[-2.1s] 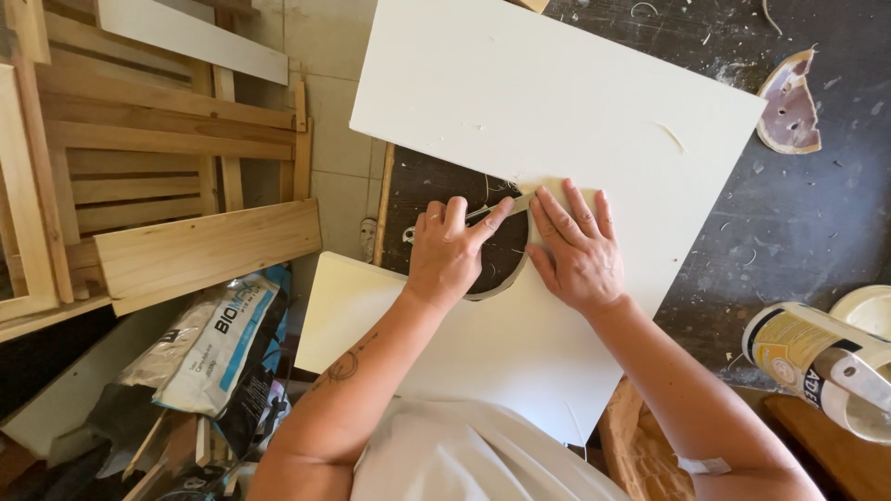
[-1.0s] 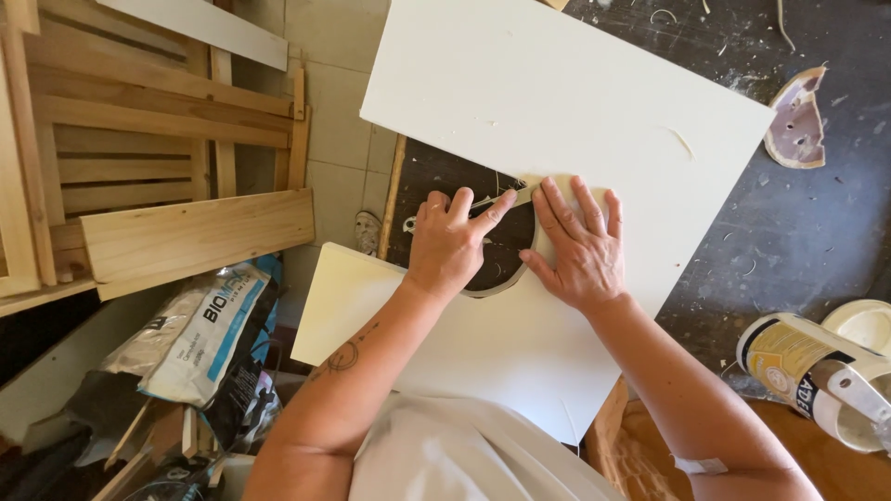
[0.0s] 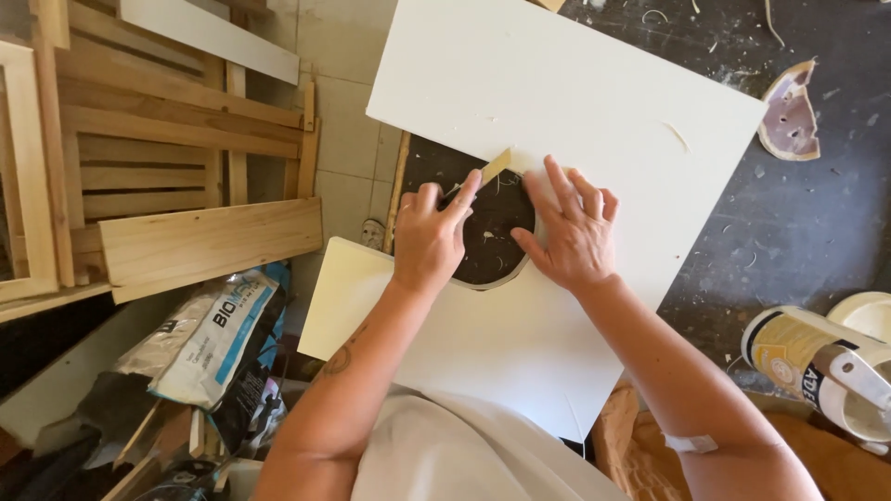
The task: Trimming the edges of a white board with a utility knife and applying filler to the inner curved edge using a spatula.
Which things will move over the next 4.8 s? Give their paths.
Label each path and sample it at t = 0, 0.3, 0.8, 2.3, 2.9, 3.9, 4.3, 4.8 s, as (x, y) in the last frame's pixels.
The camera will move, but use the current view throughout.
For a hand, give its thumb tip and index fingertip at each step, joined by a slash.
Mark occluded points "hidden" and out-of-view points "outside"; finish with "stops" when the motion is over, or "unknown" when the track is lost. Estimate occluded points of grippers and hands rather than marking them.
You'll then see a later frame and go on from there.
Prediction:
utility knife: (464, 186) (468, 174) (499, 197) (509, 196) (507, 202) (401, 252) (343, 257) (261, 263)
left hand: (464, 207)/(480, 175) (462, 199)/(465, 177) (492, 210)/(489, 209) (504, 210)/(494, 209) (491, 215)/(484, 213) (382, 262)/(394, 258) (328, 264)/(340, 263) (239, 269)/(251, 265)
right hand: (514, 230)/(532, 173) (533, 205)/(535, 175) (519, 218)/(514, 148) (520, 214)/(522, 152) (529, 213)/(546, 154) (593, 169)/(585, 172) (473, 320)/(511, 275) (452, 301)/(513, 271)

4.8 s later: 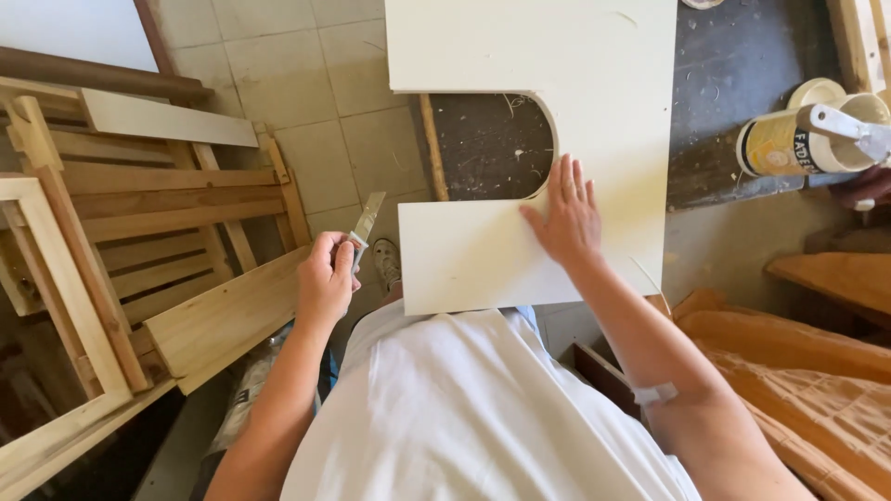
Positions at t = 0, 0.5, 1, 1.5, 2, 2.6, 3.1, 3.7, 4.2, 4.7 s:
utility knife: (356, 242) (347, 256) (373, 246) (479, 211) (566, 203) (658, 194) (651, 178) stops
metal spatula with wooden handle: (852, 131) (852, 131) (852, 131) (852, 131) (852, 131) (844, 106) (491, 220) (484, 203) (467, 189) (473, 199)
left hand: (348, 245)/(353, 243) (356, 267)/(343, 259) (393, 258)/(379, 249) (515, 219)/(496, 207) (760, 181)/(769, 149) (815, 125)/(843, 96) (498, 235)/(497, 207) (462, 209)/(488, 194) (448, 195)/(472, 183) (451, 207)/(474, 193)
right hand: (518, 210)/(554, 166) (480, 255)/(510, 210) (493, 241)/(512, 201) (493, 261)/(495, 214) (644, 204)/(637, 195) (689, 193)/(686, 192) (572, 210)/(581, 181) (583, 196)/(591, 171) (583, 196)/(591, 172) (575, 199)/(582, 174)

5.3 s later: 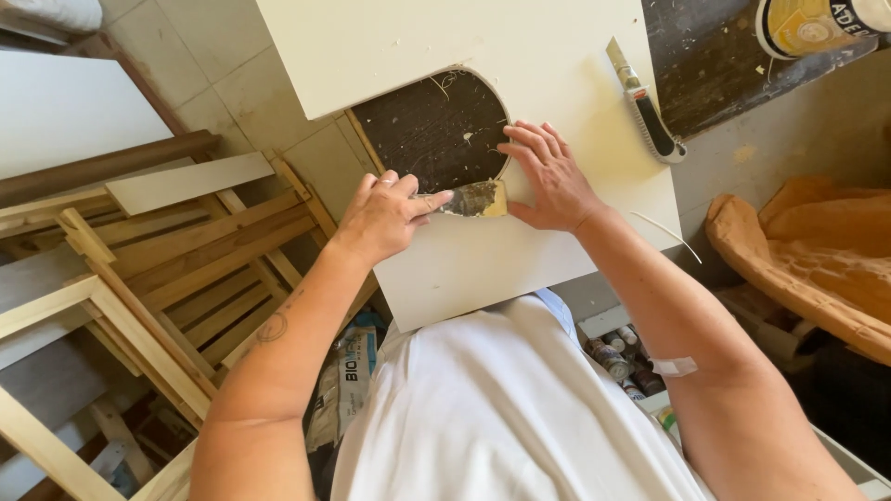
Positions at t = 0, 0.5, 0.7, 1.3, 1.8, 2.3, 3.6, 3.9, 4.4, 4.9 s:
metal spatula with wooden handle: (451, 200) (430, 206) (506, 178) outside outside (678, 37) (453, 128) (458, 117) (467, 120) (462, 110)
left hand: (427, 221)/(446, 201) (414, 232)/(426, 205) (479, 208)/(488, 188) outside outside (649, 84)/(638, 79) (444, 173)/(439, 140) (440, 159)/(444, 123) (445, 159)/(452, 124) (438, 150)/(447, 118)
right hand: (509, 210)/(498, 150) (546, 210)/(542, 140) (652, 164)/(674, 138) (870, 31)/outside (865, 34)/outside (776, 103)/(801, 89) (511, 25)/outside (513, 18)/outside stops

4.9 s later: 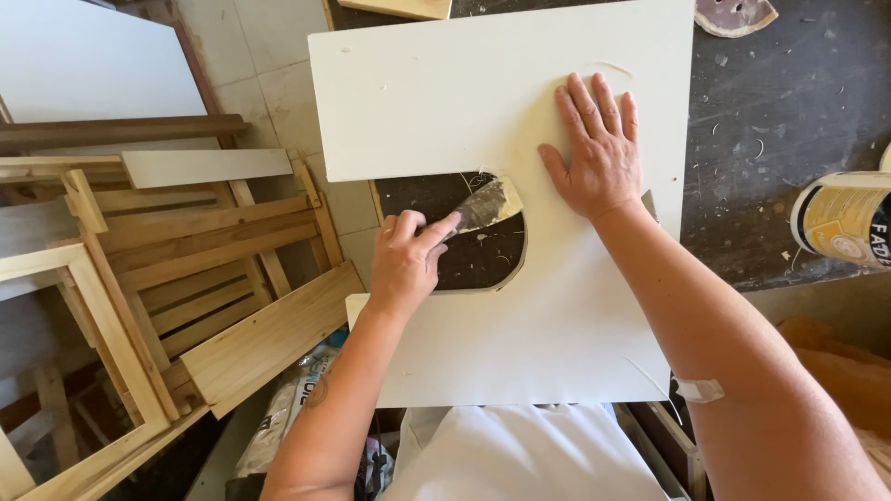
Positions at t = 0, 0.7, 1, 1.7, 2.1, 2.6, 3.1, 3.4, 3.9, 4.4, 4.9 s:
metal spatula with wooden handle: (471, 213) (480, 239) (477, 247) (477, 233) (467, 202) (455, 208) (470, 211) (474, 214) (474, 246) (483, 253) (469, 273)
left hand: (438, 243)/(453, 219) (439, 249)/(466, 239) (429, 251)/(463, 248) (438, 242)/(465, 234) (428, 229)/(453, 211) (418, 237)/(439, 216) (443, 245)/(455, 216) (441, 246)/(458, 220) (436, 255)/(463, 244) (435, 254)/(472, 252) (420, 264)/(461, 269)

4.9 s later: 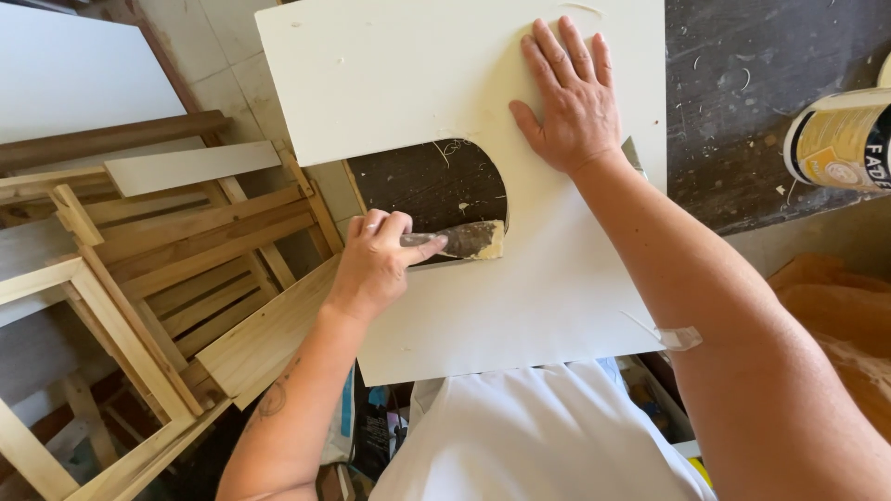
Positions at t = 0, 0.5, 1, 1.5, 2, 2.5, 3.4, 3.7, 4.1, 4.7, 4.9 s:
metal spatula with wooden handle: (451, 242) (462, 211) (467, 233) (459, 240) (437, 254) (467, 201) (406, 179) (449, 177) (456, 196) (451, 244) (458, 231)
left hand: (400, 239)/(442, 239) (427, 230)/(448, 215) (427, 246)/(460, 234) (398, 235)/(449, 239) (382, 252)/(431, 253) (428, 216)/(459, 200) (381, 222)/(388, 191) (420, 216)/(433, 186) (430, 224)/(446, 199) (395, 233)/(441, 239) (407, 219)/(449, 228)

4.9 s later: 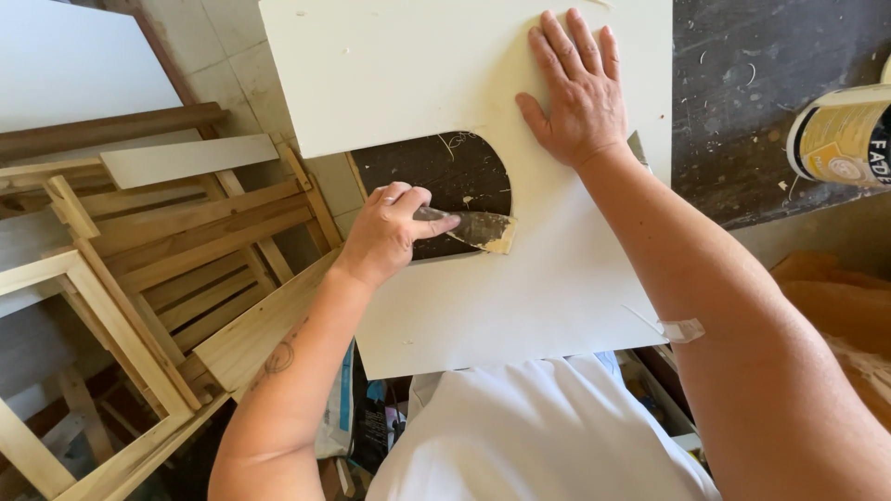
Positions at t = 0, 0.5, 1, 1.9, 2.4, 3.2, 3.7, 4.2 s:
metal spatula with wooden handle: (462, 225) (458, 218) (457, 216) (457, 241) (430, 257) (461, 255) (443, 245) (445, 248)
left hand: (411, 213)/(454, 222) (407, 206)/(450, 213) (419, 231)/(445, 215) (398, 233)/(448, 238) (381, 251)/(423, 253) (400, 244)/(456, 247) (389, 242)/(431, 243) (388, 246)/(431, 248)

